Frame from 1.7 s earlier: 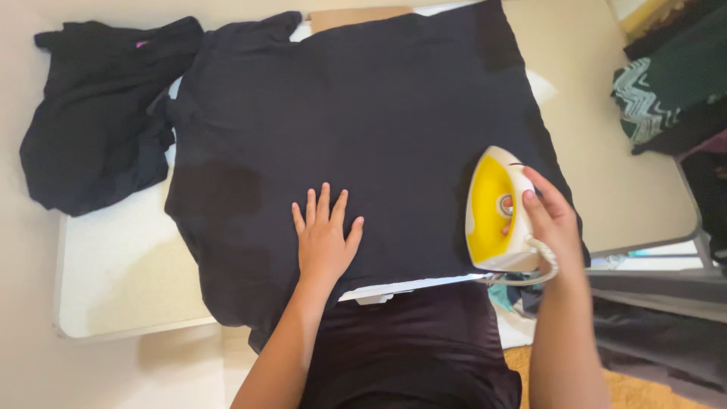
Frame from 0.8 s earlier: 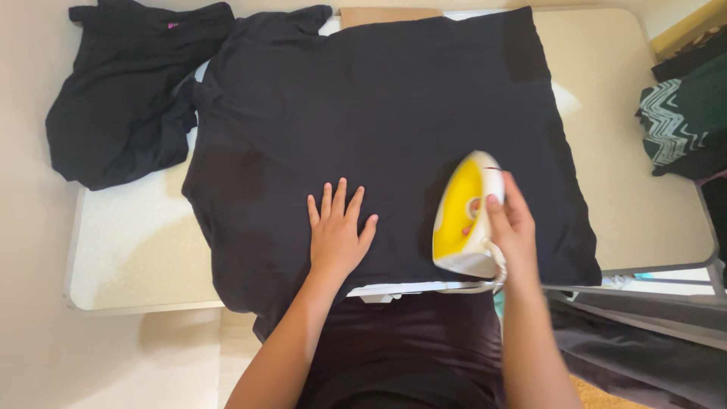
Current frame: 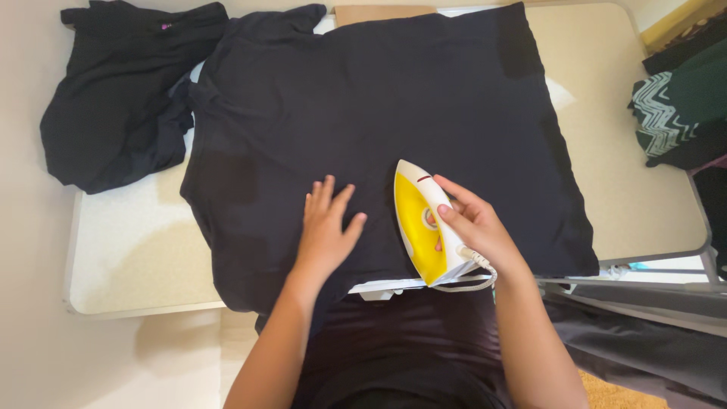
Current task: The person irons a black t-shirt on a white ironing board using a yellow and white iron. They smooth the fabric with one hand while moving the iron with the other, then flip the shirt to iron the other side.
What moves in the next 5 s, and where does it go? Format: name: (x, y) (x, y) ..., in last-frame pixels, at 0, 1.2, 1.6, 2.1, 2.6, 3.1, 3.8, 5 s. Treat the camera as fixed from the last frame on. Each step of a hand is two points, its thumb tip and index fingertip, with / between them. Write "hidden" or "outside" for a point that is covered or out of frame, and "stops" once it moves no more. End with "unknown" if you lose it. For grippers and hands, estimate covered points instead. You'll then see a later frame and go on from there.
yellow and white iron: (429, 224) (396, 231) (387, 228) (379, 219) (374, 208) (365, 214) (357, 222) (287, 236)
left hand: (362, 215)/(350, 184) (321, 214)/(303, 189) (321, 214)/(303, 189) (320, 215)/(298, 187) (283, 212)/(248, 192) (260, 224)/(224, 206) (353, 234)/(338, 205) (277, 244)/(264, 209)
right hand: (441, 209)/(436, 181) (398, 214)/(386, 187) (394, 213)/(387, 183) (382, 202)/(382, 174) (378, 190)/(382, 161) (370, 197)/(374, 169) (404, 184)/(406, 164) (423, 207)/(428, 177)

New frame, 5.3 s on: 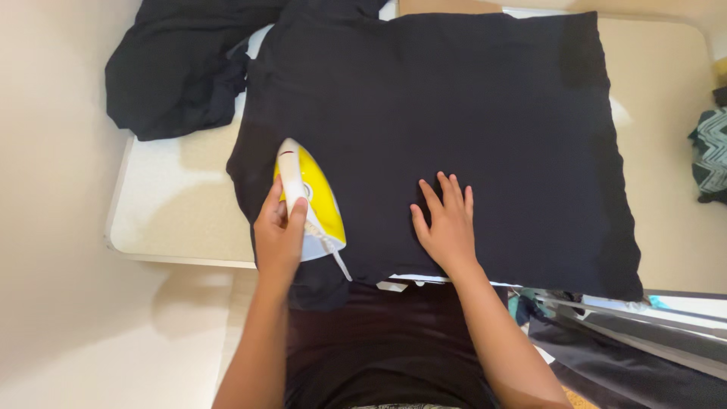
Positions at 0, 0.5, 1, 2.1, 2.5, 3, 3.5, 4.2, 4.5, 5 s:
yellow and white iron: (307, 202) (300, 201) (283, 199) (292, 204) (302, 213) (278, 191) (279, 191) (314, 203) (332, 204) (361, 199)
left hand: (302, 200)/(282, 174) (293, 203)/(278, 176) (275, 200)/(255, 178) (278, 208)/(269, 178) (284, 216)/(284, 185) (266, 192)/(247, 169) (266, 191)/(248, 168) (301, 206)/(297, 175) (329, 212)/(316, 181) (354, 206)/(352, 173)
right hand: (414, 207)/(424, 182) (416, 209)/(424, 184) (417, 209)/(425, 185) (417, 210)/(425, 185) (418, 210)/(426, 185) (417, 209)/(427, 185) (417, 211)/(427, 187) (419, 211)/(427, 187) (416, 211)/(422, 185) (377, 192)/(381, 163)

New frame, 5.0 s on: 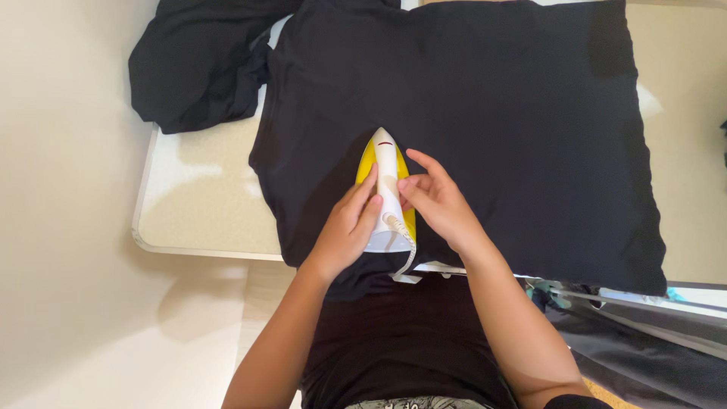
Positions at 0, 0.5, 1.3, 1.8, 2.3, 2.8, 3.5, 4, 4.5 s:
yellow and white iron: (385, 192) (396, 191) (486, 193) (499, 199) (500, 199) (498, 206) (404, 203) (403, 202) (400, 209)
black t-shirt: (454, 127) (454, 127) (454, 127) (465, 89) (466, 95) (461, 101) (455, 107) stops
left hand: (379, 199)/(376, 165) (365, 189)/(377, 168) (418, 200)/(408, 162) (428, 154)/(424, 118) (316, 130)/(299, 109) (298, 128)/(291, 98) (297, 206)/(283, 198) (273, 207)/(271, 184) (265, 200)/(249, 175)
right hand: (402, 184)/(405, 155) (401, 190)/(415, 153) (505, 195)/(512, 161) (522, 206)/(530, 173) (522, 200)/(529, 166) (502, 207)/(518, 163) (404, 199)/(405, 154) (403, 197)/(408, 154) (401, 206)/(396, 159)

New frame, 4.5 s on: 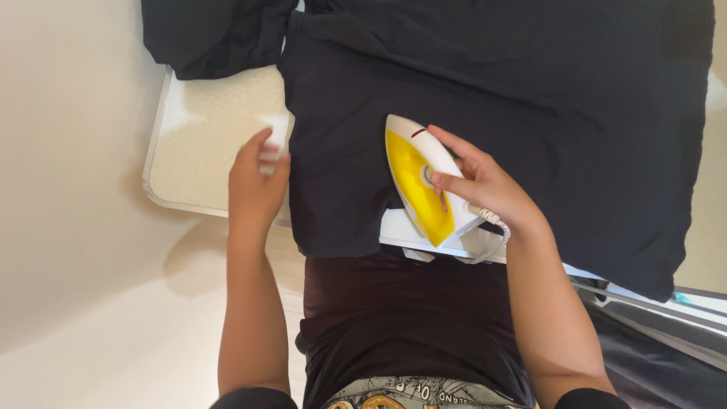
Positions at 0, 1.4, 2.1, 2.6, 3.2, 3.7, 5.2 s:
yellow and white iron: (427, 182) (440, 164) (452, 149) (465, 160) (377, 183) (378, 176) (348, 187)
black t-shirt: (500, 77) (492, 72) (497, 62) (495, 56) (467, 100) stops
left hand: (286, 160)/(271, 131) (393, 6)/outside (411, 162)/(403, 120) (376, 155)/(366, 123) (316, 138)/(315, 124) (321, 72)/(316, 42) (327, 183)/(318, 157)
right hand: (430, 178)/(428, 130) (441, 174)/(447, 124) (461, 151)/(481, 107) (473, 161)/(495, 113) (376, 170)/(388, 127) (374, 166)/(388, 122) (359, 160)/(361, 133)

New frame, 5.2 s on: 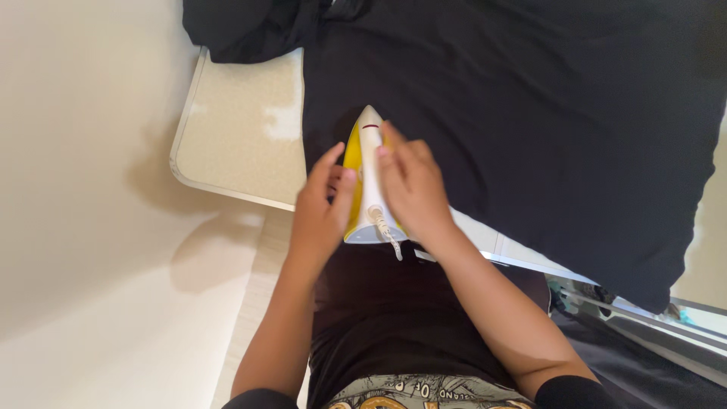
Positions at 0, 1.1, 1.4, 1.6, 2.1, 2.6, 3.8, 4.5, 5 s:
yellow and white iron: (370, 180) (323, 192) (323, 190) (322, 189) (323, 173) (325, 167) (329, 160) (337, 158) (335, 141)
left hand: (350, 174)/(342, 148) (316, 195)/(300, 158) (315, 194)/(296, 157) (316, 195)/(298, 156) (319, 176)/(295, 143) (321, 168)/(298, 137) (324, 163)/(304, 126) (330, 154)/(317, 118) (329, 131)/(311, 101)
right hand: (384, 153)/(386, 126) (399, 188)/(396, 156) (375, 217)/(386, 171) (377, 229)/(388, 176) (376, 233)/(393, 168) (376, 236)/(394, 169) (377, 203)/(391, 151) (377, 212)/(408, 145) (376, 212)/(407, 152)

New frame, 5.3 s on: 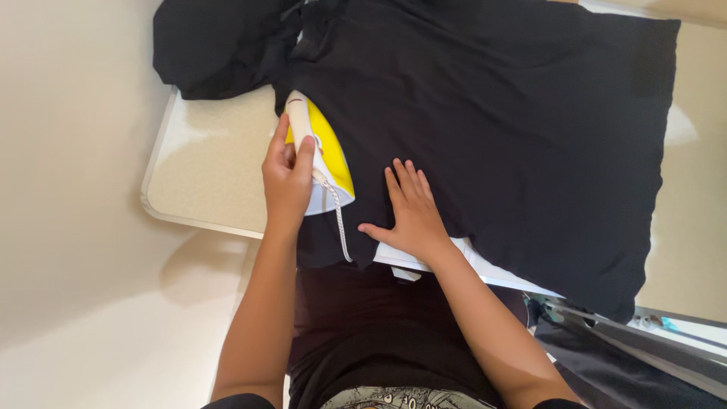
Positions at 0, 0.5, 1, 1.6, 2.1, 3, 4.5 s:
yellow and white iron: (316, 153) (317, 141) (319, 141) (312, 210) (340, 203) (481, 185) (615, 225)
left hand: (311, 141)/(290, 115) (309, 125)/(290, 101) (313, 127)/(297, 100) (301, 213)/(292, 175) (330, 221)/(315, 175) (401, 169)/(400, 147) (468, 187)/(463, 153)
right hand: (360, 228)/(390, 170) (361, 227)/(390, 168) (361, 229)/(390, 170) (361, 237)/(388, 170) (388, 232)/(379, 204) (505, 185)/(488, 184) (655, 219)/(627, 229)

